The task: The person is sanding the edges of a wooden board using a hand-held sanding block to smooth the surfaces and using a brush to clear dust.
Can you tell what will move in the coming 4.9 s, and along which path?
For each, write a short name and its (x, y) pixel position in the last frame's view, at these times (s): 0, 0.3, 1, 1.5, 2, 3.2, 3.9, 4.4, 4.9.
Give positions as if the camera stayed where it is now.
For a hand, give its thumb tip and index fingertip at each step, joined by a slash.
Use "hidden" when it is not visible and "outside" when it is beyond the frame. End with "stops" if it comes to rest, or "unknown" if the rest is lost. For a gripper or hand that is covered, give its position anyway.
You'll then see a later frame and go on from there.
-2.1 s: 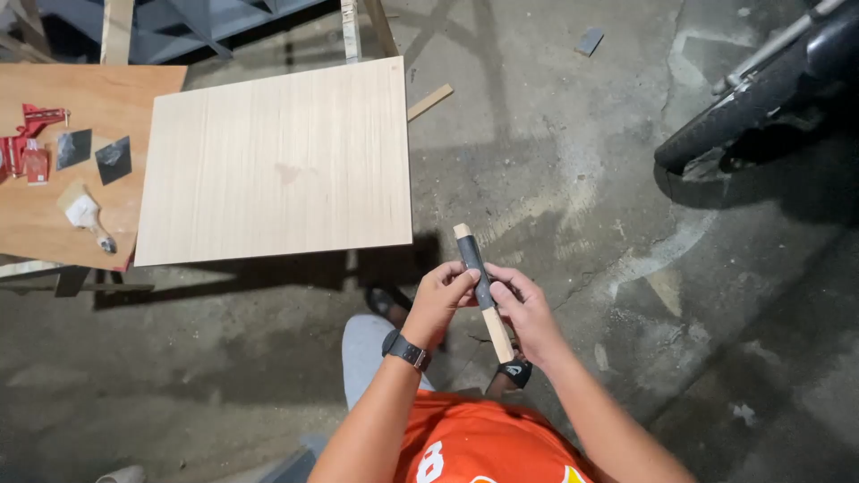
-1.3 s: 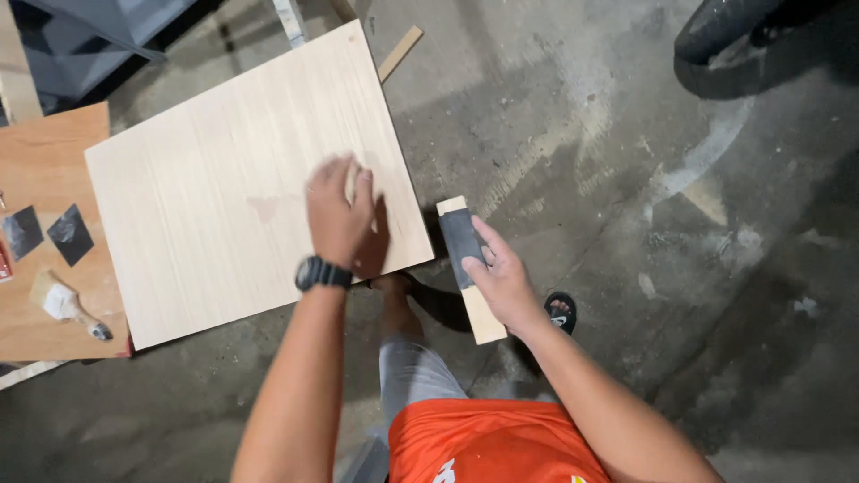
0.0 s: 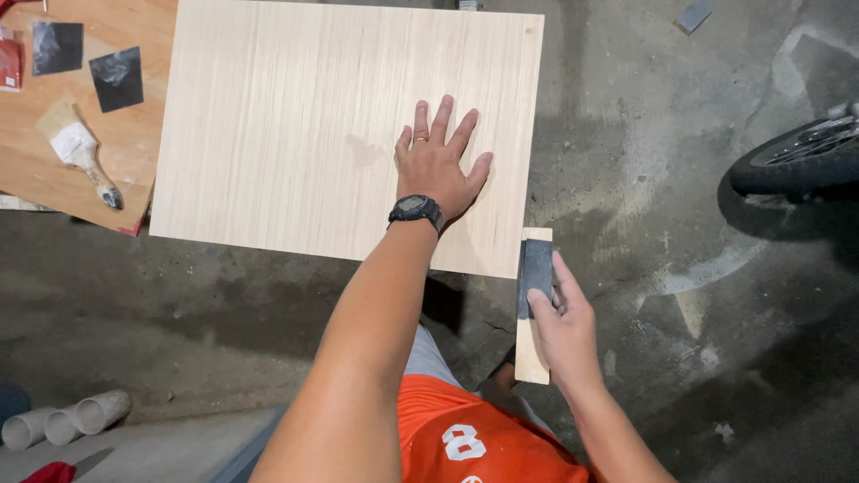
wooden sanding block wrapped in dark sandpaper: (534, 306) (537, 285) (540, 252) (538, 261) (538, 262) (537, 289) (539, 268) (541, 267) (537, 281)
right hand: (535, 287)/(560, 249) (536, 272)/(561, 236) (539, 239)/(564, 206) (542, 251)/(565, 215) (536, 249)/(557, 218) (533, 279)/(557, 243) (536, 256)/(562, 224) (539, 256)/(561, 225) (534, 272)/(561, 238)

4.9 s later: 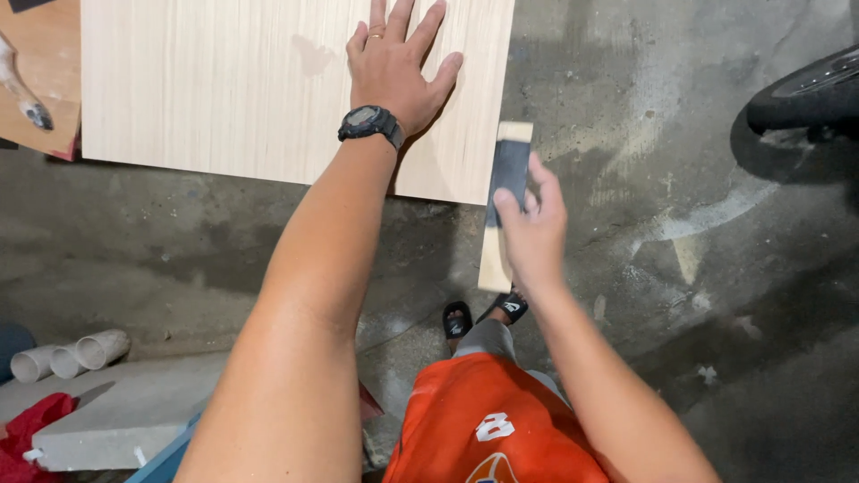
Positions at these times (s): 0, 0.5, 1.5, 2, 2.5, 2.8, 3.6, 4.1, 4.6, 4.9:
wooden sanding block wrapped in dark sandpaper: (505, 207) (550, 170) (506, 198) (507, 206) (509, 232) (509, 205) (511, 195) (510, 231) (510, 220) (510, 224)
right hand: (501, 195)/(535, 158) (551, 156)/(585, 124) (507, 183)/(530, 152) (507, 189)/(530, 158) (506, 216)/(532, 180) (506, 189)/(532, 154) (508, 178)/(535, 144) (507, 216)/(533, 181) (506, 203)/(532, 169) (508, 208)/(534, 173)

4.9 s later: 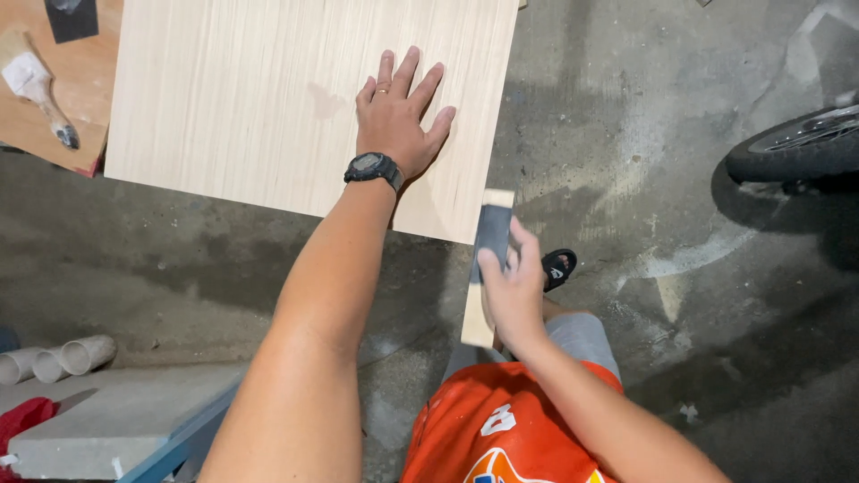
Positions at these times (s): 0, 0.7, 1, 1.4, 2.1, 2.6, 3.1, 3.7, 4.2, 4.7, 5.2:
wooden sanding block wrapped in dark sandpaper: (489, 267) (494, 220) (494, 225) (494, 222) (487, 272) (485, 258) (487, 228) (485, 247) (486, 259) (488, 251) (489, 236)
right hand: (487, 253)/(513, 222) (491, 211)/(520, 183) (490, 211)/(519, 182) (490, 210)/(519, 181) (485, 263)/(509, 229) (482, 246)/(506, 215) (487, 216)/(512, 188) (483, 236)/(509, 204) (482, 250)/(506, 217) (485, 243)/(509, 211) (485, 225)/(511, 194)

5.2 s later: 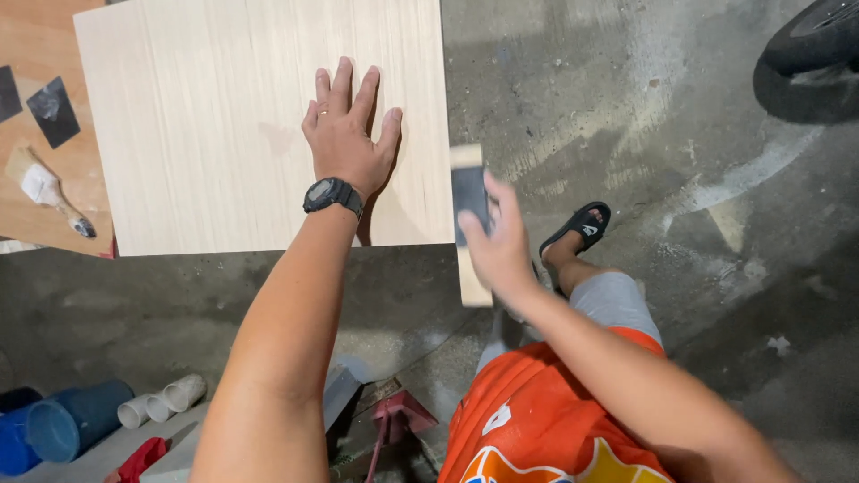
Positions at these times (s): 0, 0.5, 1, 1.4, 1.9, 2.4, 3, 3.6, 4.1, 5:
wooden sanding block wrapped in dark sandpaper: (472, 225) (467, 181) (466, 170) (468, 174) (470, 193) (472, 235) (472, 211) (471, 197) (485, 127) (468, 176)
right hand: (464, 216)/(487, 175) (459, 170)/(483, 130) (462, 160)/(482, 121) (464, 162)/(480, 125) (464, 179)/(483, 141) (466, 222)/(488, 184) (464, 196)/(485, 159) (462, 185)/(484, 144) (480, 116)/(507, 73) (464, 166)/(483, 123)

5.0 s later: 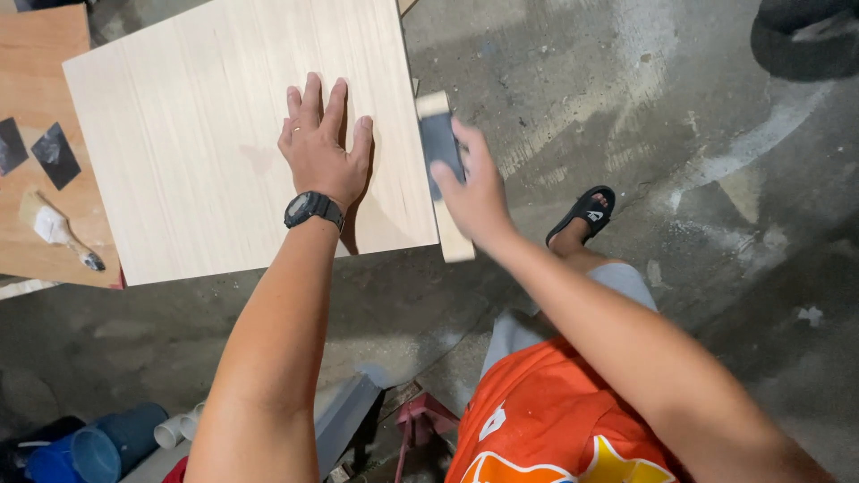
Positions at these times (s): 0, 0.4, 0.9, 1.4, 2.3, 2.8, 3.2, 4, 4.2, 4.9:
wooden sanding block wrapped in dark sandpaper: (444, 176) (441, 157) (439, 144) (438, 124) (433, 107) (426, 68) (428, 80) (418, 41) outside (515, 250)
left hand: (365, 121)/(345, 84) (364, 121)/(344, 84) (364, 120)/(343, 83) (369, 119)/(345, 83) (369, 119)/(343, 81) (369, 122)/(344, 83) (370, 122)/(345, 82) (368, 127)/(344, 86) (368, 128)/(344, 88) (351, 131)/(325, 107)
right hand: (439, 166)/(454, 121) (434, 146)/(452, 103) (433, 131)/(447, 90) (432, 110)/(450, 68) (428, 90)/(446, 45) (417, 48)/(436, 1) (418, 64)/(438, 17) (406, 17)/outside outside (499, 234)/(515, 186)

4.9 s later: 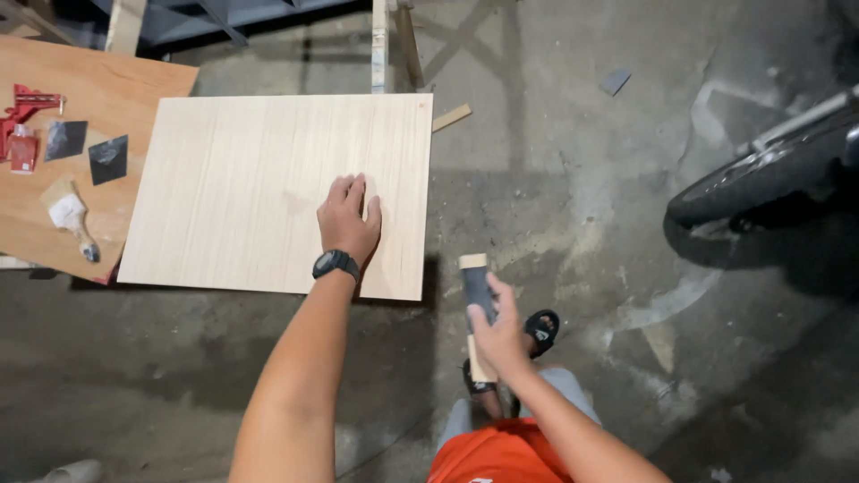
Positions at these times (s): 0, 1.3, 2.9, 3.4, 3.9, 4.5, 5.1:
wooden sanding block wrapped in dark sandpaper: (479, 318) (512, 302) (313, 413) (313, 416) (313, 419) (265, 443) (310, 445)
paintbrush with pale bristles and dark-tipped handle: (70, 217) (70, 217) (70, 217) (64, 206) (97, 246) (270, 432) (286, 420)
left hand: (376, 199)/(363, 178) (430, 377)/(424, 365) (288, 418)/(306, 400) unknown
right hand: (470, 302)/(488, 269) (500, 293)/(507, 252) (189, 311)/(195, 307) (102, 259)/(92, 244) (123, 235)/(123, 220) (260, 391)/(265, 387) (290, 396)/(296, 391)

